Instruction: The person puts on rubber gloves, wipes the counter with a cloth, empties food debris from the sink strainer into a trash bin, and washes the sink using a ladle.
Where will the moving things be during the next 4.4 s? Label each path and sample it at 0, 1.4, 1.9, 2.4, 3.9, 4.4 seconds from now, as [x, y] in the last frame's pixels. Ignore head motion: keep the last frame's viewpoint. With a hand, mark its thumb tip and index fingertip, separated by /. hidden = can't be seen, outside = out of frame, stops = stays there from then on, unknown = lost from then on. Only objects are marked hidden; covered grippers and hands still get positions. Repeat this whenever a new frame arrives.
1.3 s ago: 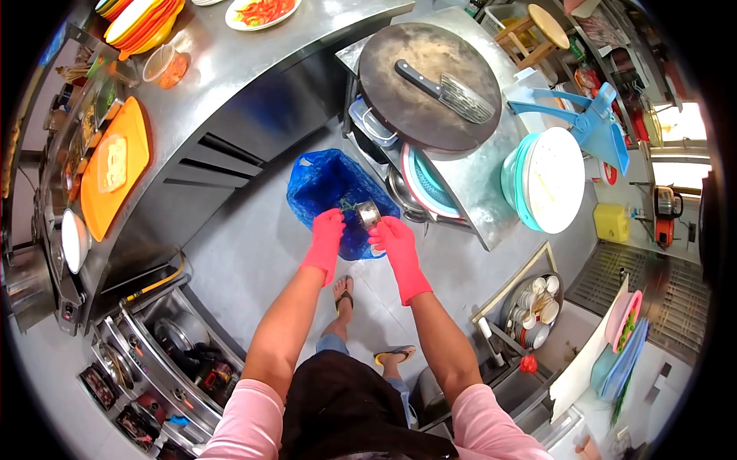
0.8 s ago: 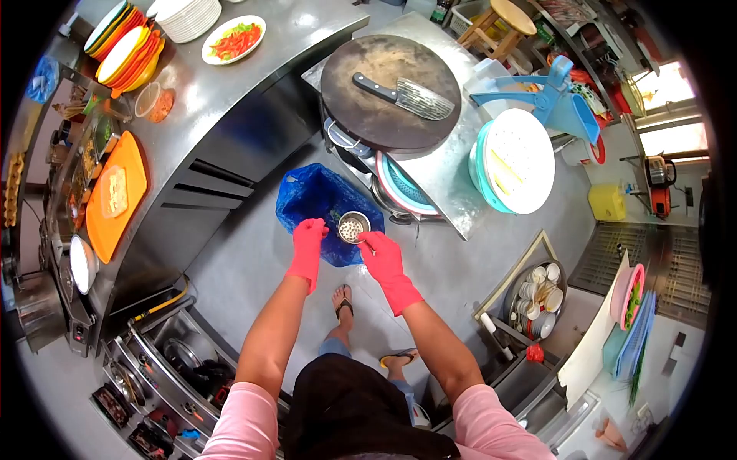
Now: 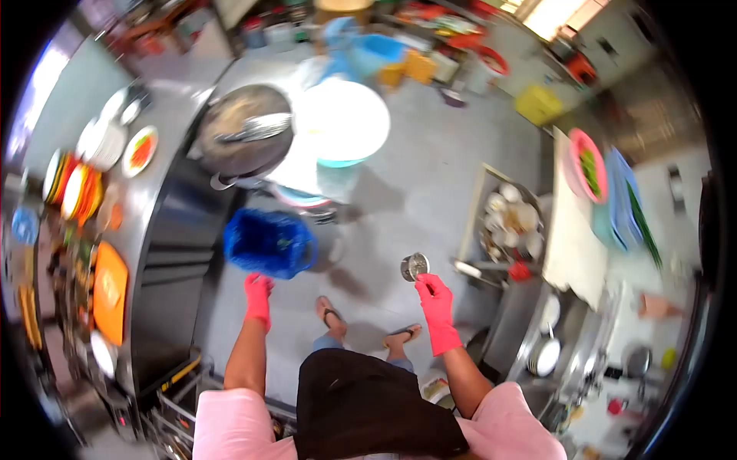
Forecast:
metal sink strainer basket: [415, 267] [528, 328] [528, 327] [528, 327] [528, 327] hidden
round metal drain cover: hidden hidden hidden hidden [569, 370] [527, 329]
left hand: [265, 274]/[260, 272] [548, 304]/[544, 299] [534, 311]/[531, 302] [539, 328]/[537, 313] [530, 318]/[532, 301] [527, 294]/[522, 295]
right hand: [418, 284]/[419, 278] [527, 330]/[523, 331] [519, 331]/[514, 331] [551, 365]/[548, 365] [567, 377]/[562, 376] [525, 330]/[522, 326]

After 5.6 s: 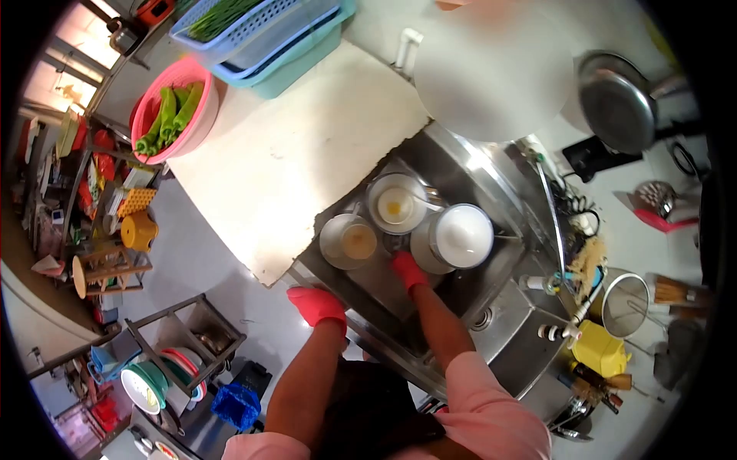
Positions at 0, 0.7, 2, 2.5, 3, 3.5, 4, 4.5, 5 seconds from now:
long-handled steel ladle: [440, 216] [581, 398] hidden hidden hidden hidden hidden hidden hidden
left hand: [308, 284]/[307, 287] [310, 323]/[299, 304] [443, 409]/[433, 398] [455, 423]/[449, 416] [451, 413]/[447, 410] [473, 397]/[468, 395] [464, 384]/[463, 384] [456, 393]/[456, 389] [450, 396]/[453, 394]
right hand: [390, 258]/[390, 254] [490, 427]/[487, 426] [543, 439]/[541, 439] [582, 412]/[581, 412] [577, 439]/[574, 443] outside outside outside outside

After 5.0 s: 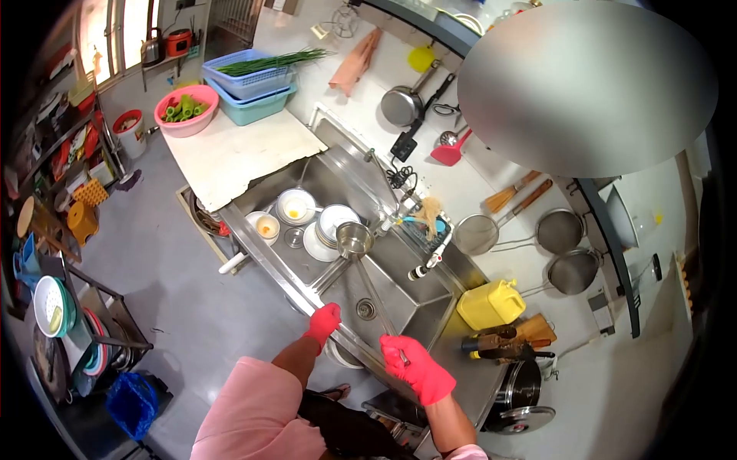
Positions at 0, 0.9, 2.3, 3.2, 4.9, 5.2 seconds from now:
right hand: [386, 341]/[388, 346] [359, 279]/[367, 285] [333, 285]/[340, 291] [367, 301]/[377, 284] unknown

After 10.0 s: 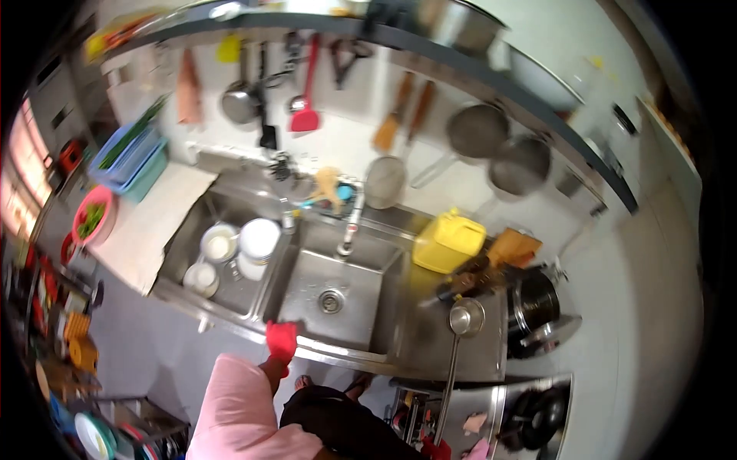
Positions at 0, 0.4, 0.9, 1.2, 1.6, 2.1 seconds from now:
left hand: [293, 327]/[292, 332] [299, 325]/[296, 323] [289, 348]/[279, 339] [258, 395]/[250, 394] [235, 415]/[244, 417] [208, 458]/outside
right hand: [429, 437]/[426, 439] [470, 410]/[466, 417] [493, 359]/[503, 358] [477, 364]/[491, 354] [425, 362]/[431, 360] [232, 379]/[240, 381]

